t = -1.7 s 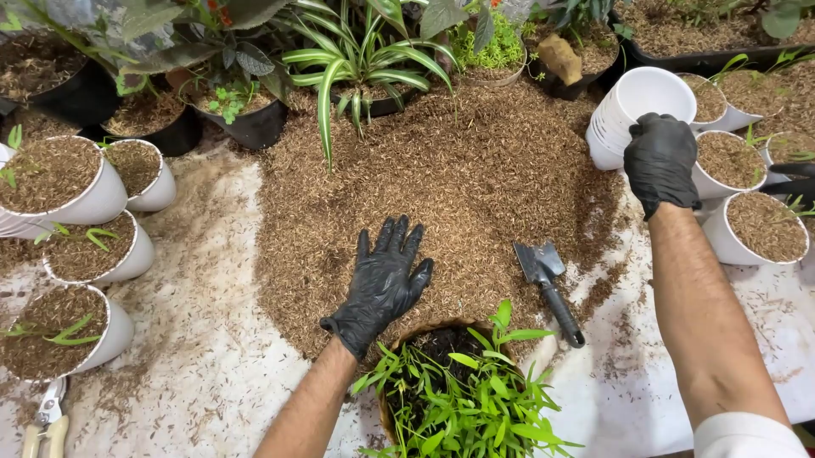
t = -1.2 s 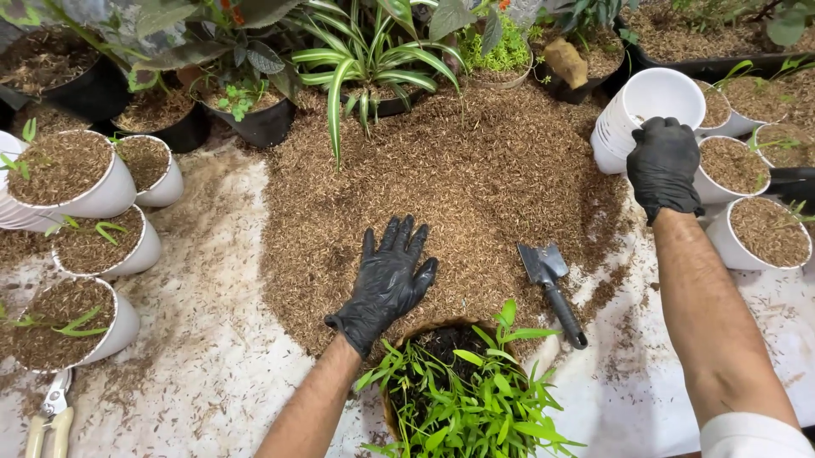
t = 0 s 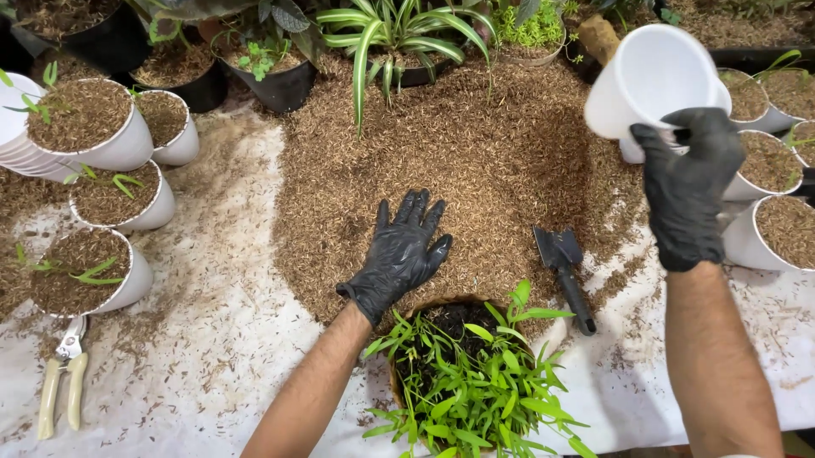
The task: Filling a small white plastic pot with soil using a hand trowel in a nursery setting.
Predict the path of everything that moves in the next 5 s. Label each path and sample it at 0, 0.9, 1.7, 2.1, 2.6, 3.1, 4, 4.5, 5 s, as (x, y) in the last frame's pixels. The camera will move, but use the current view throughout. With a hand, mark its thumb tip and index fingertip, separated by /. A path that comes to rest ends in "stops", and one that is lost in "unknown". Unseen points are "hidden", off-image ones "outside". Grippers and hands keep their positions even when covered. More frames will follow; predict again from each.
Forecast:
small white plastic pot: (652, 84) (442, 209) stops
dark gray hand trowel: (563, 271) (563, 271) (564, 271) (558, 269) (558, 265) (538, 251) (574, 300) (568, 276) (522, 257)
left hand: (453, 237)/(442, 197) (430, 246)/(405, 188) (429, 239)/(406, 186) (430, 241)/(406, 185) (430, 239)/(407, 184) (431, 241)/(409, 187) stops
right hand: (638, 113)/(668, 113) (461, 251)/(469, 238) (555, 269)/(574, 259) (552, 249)/(555, 239) (552, 255)/(557, 220) (531, 238)/(535, 196) (565, 288)/(554, 275) (565, 269)/(564, 252) (517, 258)/(510, 222)

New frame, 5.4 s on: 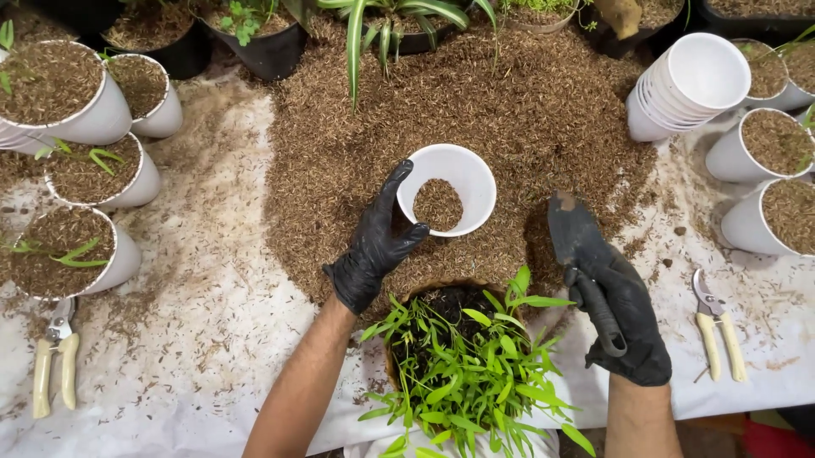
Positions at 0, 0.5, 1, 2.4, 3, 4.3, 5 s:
dark gray hand trowel: (582, 270) (551, 251) (567, 251) (556, 254) (527, 240) (572, 266) (542, 247)
right hand: (584, 258)/(575, 243) (550, 235)/(545, 221) (564, 247)/(559, 210) (559, 246)/(555, 233) (521, 230)/(518, 196) (567, 250)/(566, 231) (539, 231)/(538, 202)

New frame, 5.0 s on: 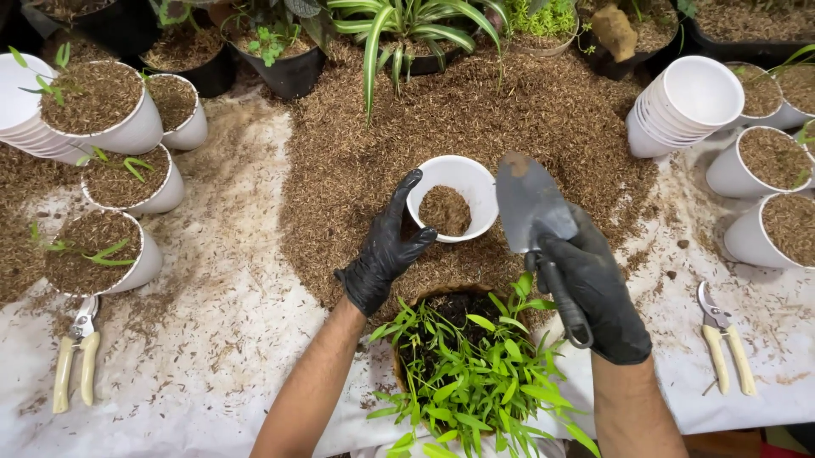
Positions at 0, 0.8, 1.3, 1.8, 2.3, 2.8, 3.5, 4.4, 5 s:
dark gray hand trowel: (544, 249) (558, 267) (573, 261) (526, 245) (572, 292) (560, 266) (520, 246) (553, 262) (558, 251)
right hand: (541, 234)/(540, 208) (558, 253)/(554, 245) (572, 246)/(570, 230) (523, 233)/(519, 206) (560, 274)/(553, 264) (562, 246)/(559, 235) (515, 227)/(508, 201) (561, 237)/(551, 237) (557, 232)/(549, 210)

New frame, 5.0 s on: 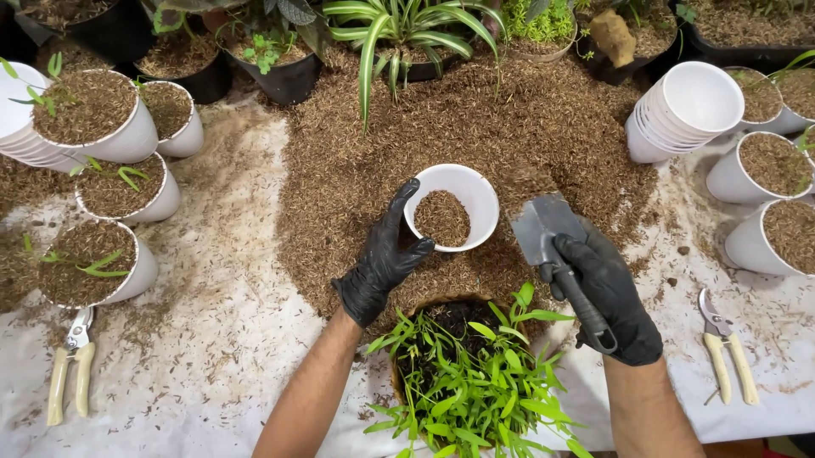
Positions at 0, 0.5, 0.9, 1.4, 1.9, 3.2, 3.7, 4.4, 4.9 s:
dark gray hand trowel: (558, 262) (547, 257) (570, 309) (554, 273) (556, 268) (552, 271) (565, 263) (571, 291) (556, 268)
right hand: (557, 242)/(549, 220) (555, 239)/(545, 223) (564, 290)/(555, 285) (563, 252)/(557, 252) (555, 244)/(548, 226) (560, 245)/(552, 247) (569, 237)/(562, 226) (577, 265)/(569, 264) (564, 244)/(555, 245)

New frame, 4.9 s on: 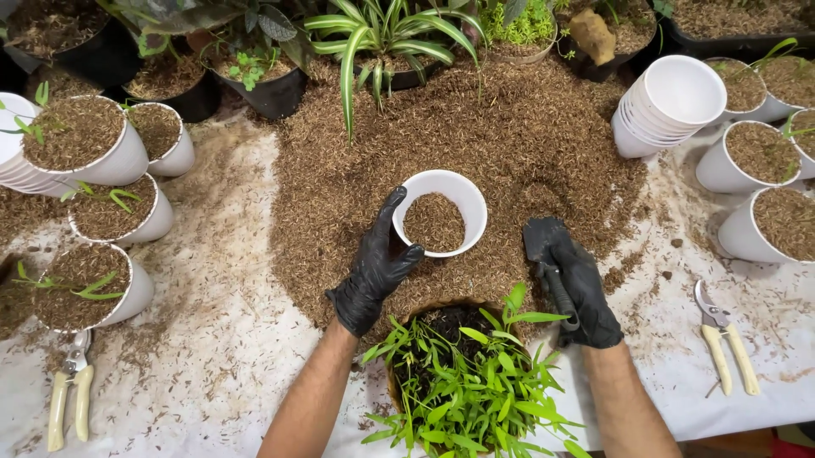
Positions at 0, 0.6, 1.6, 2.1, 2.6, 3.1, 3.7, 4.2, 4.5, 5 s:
dark gray hand trowel: (550, 267) (546, 255) (550, 274) (558, 264) (507, 255) (565, 291) (549, 276) (549, 265) (513, 258) (564, 300)
right hand: (556, 243)/(548, 245) (546, 231)/(540, 222) (553, 247)/(545, 252) (559, 241)/(552, 234) (505, 232)/(494, 218) (575, 271)/(570, 267) (557, 250)/(549, 253) (547, 237)/(539, 231) (509, 235)/(501, 221) (565, 278)/(557, 282)

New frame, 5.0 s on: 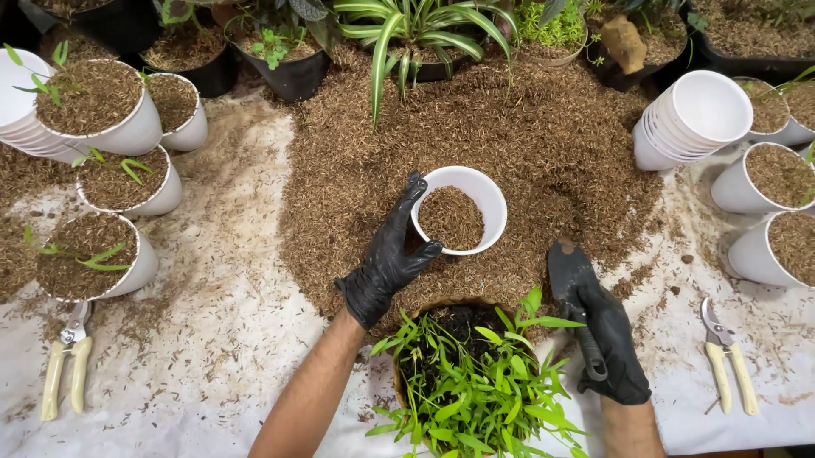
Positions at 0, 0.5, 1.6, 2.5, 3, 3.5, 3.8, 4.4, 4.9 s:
dark gray hand trowel: (574, 308) (562, 279) (569, 271) (575, 278) (542, 263) (511, 247) (518, 240) (520, 226) (499, 242)
left hand: (444, 243)/(421, 182) (447, 244)/(427, 182) (447, 245)/(426, 183) (445, 235)/(428, 178) (447, 224)/(438, 177) (457, 201)/(463, 174) (464, 178)/(471, 182) (447, 164)/(453, 142) (449, 180)/(457, 171)
right hand: (577, 285)/(569, 289) (572, 257)/(563, 258) (579, 256)/(571, 252) (582, 255)/(574, 254) (541, 232)/(529, 227) (508, 227)/(492, 220) (525, 218)/(502, 209) (519, 224)/(524, 217) (493, 240)/(501, 240)

